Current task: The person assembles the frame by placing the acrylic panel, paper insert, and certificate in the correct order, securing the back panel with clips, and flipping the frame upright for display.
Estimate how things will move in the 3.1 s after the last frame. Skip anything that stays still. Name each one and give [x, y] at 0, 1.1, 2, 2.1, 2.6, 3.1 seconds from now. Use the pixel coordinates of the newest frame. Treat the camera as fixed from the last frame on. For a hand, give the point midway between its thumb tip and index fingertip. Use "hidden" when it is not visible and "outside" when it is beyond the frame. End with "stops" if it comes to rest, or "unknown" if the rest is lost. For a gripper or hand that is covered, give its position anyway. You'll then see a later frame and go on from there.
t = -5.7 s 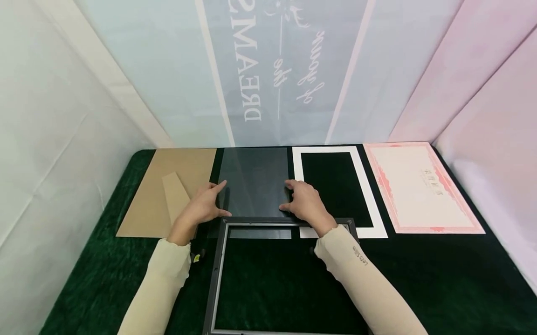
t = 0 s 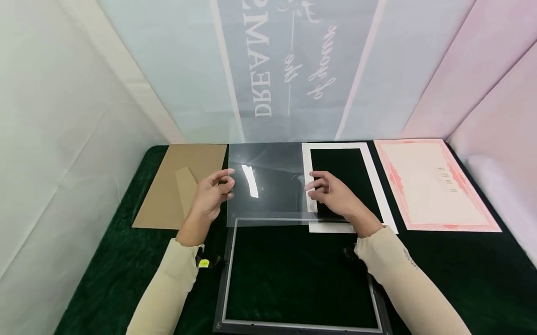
clear acrylic panel: [268, 166] [280, 172] [273, 171] [274, 173] [277, 175] [281, 177]
left hand: [236, 177] [250, 186] [243, 185] [245, 187] [254, 194] [247, 184]
right hand: [315, 184] [330, 187] [331, 199] [332, 196] [346, 185] [354, 183]

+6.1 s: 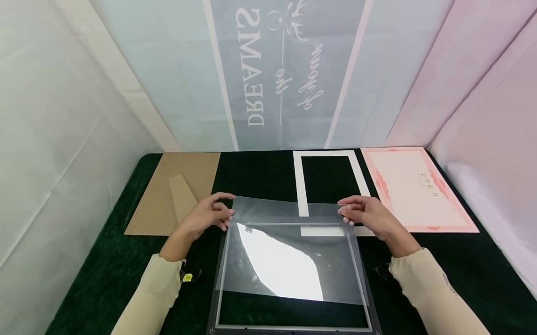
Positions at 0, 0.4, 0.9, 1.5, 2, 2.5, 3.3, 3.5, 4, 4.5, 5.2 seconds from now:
clear acrylic panel: [290, 247] [291, 252] [291, 260] [291, 266] [292, 268] [292, 270] [292, 271] [292, 272] [291, 271] [290, 264] [286, 254]
dark picture frame: [289, 273] [289, 273] [289, 273] [289, 273] [289, 273] [289, 273] [289, 273] [289, 273] [291, 271] [290, 263] [286, 253]
left hand: [237, 206] [239, 210] [237, 217] [238, 219] [236, 221] [236, 225] [236, 221] [236, 221] [236, 225] [237, 213] [237, 215]
right hand: [346, 208] [348, 211] [346, 219] [346, 225] [347, 225] [346, 227] [344, 228] [344, 227] [343, 221] [348, 219] [349, 219]

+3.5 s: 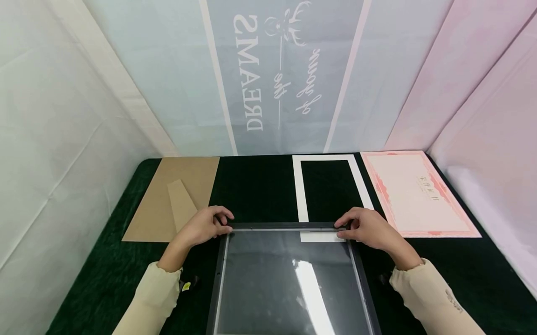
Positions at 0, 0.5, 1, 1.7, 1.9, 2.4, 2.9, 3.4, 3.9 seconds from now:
clear acrylic panel: [290, 278] [290, 277] [289, 270] [285, 259] [285, 260] [288, 254] stops
dark picture frame: [290, 278] [290, 277] [289, 270] [285, 259] [285, 260] [288, 254] stops
right hand: [343, 232] [342, 227] [347, 224] [348, 225] [348, 225] [353, 222] [355, 222] [373, 209] [377, 213]

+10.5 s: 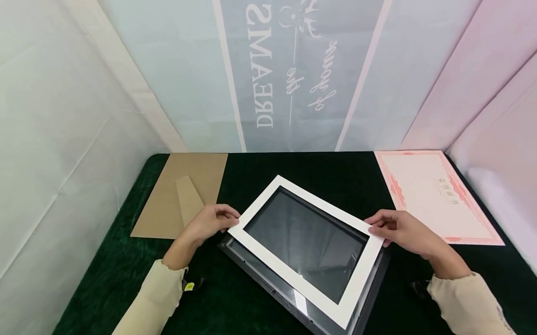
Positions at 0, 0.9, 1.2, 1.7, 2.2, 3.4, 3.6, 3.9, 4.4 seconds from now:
white paper mat insert: [306, 242] [306, 251] [307, 252] [309, 254] [307, 254] [310, 254] [312, 256] [305, 255] [304, 254]
left hand: [241, 221] [241, 228] stops

